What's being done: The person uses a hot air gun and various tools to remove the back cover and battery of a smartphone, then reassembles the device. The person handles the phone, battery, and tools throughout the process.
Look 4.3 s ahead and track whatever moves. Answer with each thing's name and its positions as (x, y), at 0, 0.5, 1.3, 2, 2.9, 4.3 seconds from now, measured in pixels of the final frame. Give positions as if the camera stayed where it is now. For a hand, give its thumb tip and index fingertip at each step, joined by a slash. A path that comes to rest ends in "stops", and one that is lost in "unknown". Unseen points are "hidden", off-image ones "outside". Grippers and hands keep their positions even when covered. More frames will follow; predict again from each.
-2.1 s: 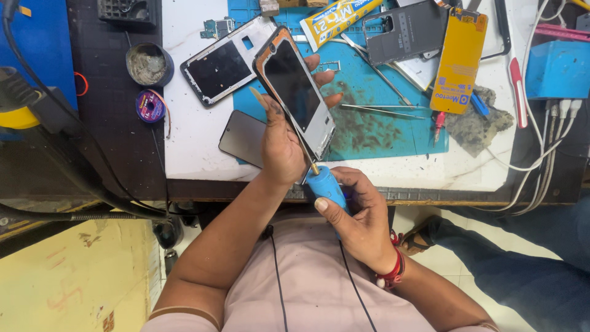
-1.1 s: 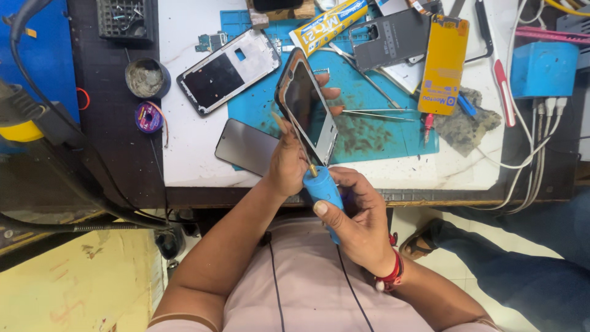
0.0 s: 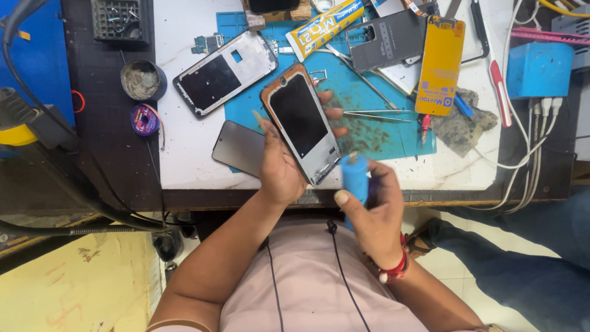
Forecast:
phone frame with orange edge: (301, 124) (338, 166) (316, 132) (312, 130) (306, 130) (285, 116)
blue rotary glue remover tool: (355, 184) (422, 125) (345, 176) (339, 184) (336, 193) (353, 218)
left hand: (261, 122)/(312, 89) (212, 125)/(302, 114) (271, 116)/(336, 98) (255, 127)/(329, 99) (259, 119)/(326, 95) (231, 108)/(302, 80)
right hand: (341, 193)/(358, 163) (393, 144)/(413, 97) (333, 187)/(350, 161) (327, 192)/(347, 165) (323, 204)/(342, 177) (343, 230)/(360, 204)

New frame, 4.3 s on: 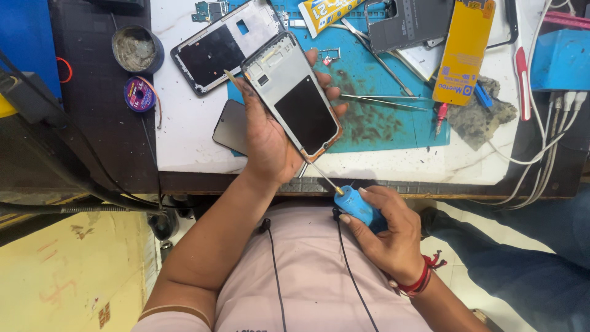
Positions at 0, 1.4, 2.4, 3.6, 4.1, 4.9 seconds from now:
phone frame with orange edge: (292, 97) (294, 98) (293, 100) (305, 116) (276, 136) (250, 123)
blue rotary glue remover tool: (357, 207) (348, 202) (339, 196) (333, 188) (495, 127) (514, 125)
left hand: (235, 86)/(312, 58) (235, 86)/(311, 55) (240, 94)/(306, 60) (259, 114)/(314, 75) (244, 114)/(298, 111) (252, 106)/(278, 105)
right hand: (345, 218)/(365, 193) (335, 214)/(354, 188) (329, 209)/(343, 184) (317, 206)/(326, 177) (477, 131)/(506, 121) (501, 85)/(508, 74)

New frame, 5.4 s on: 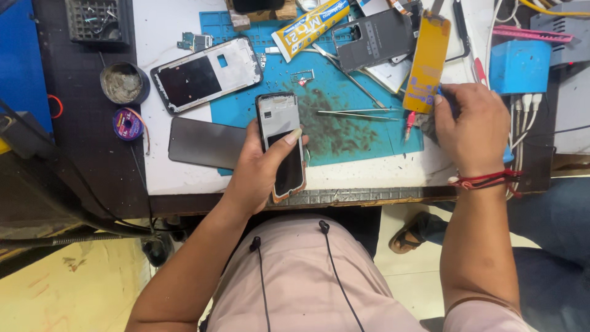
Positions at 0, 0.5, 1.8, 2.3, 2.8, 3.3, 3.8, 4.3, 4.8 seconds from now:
phone frame with orange edge: (281, 146) (290, 145) (313, 142) stops
small blue-handled scraper: (440, 91) (474, 75) (387, 92) (350, 144) (332, 128) (315, 113) (314, 114) (315, 112) (311, 116)
metal tweezers: (358, 113) (358, 113) (371, 77) (385, 94) stops
left hand: (291, 136)/(287, 120) (292, 136)/(300, 115) (303, 139)/(296, 99) (296, 168)/(290, 141) (319, 205)/(282, 132) (317, 202)/(287, 134) stops
right hand: (445, 102)/(447, 96) (489, 92)/(493, 96) (373, 88)/(379, 83) (344, 149)/(341, 131) (308, 113)/(307, 103) (301, 112)/(300, 104) stops

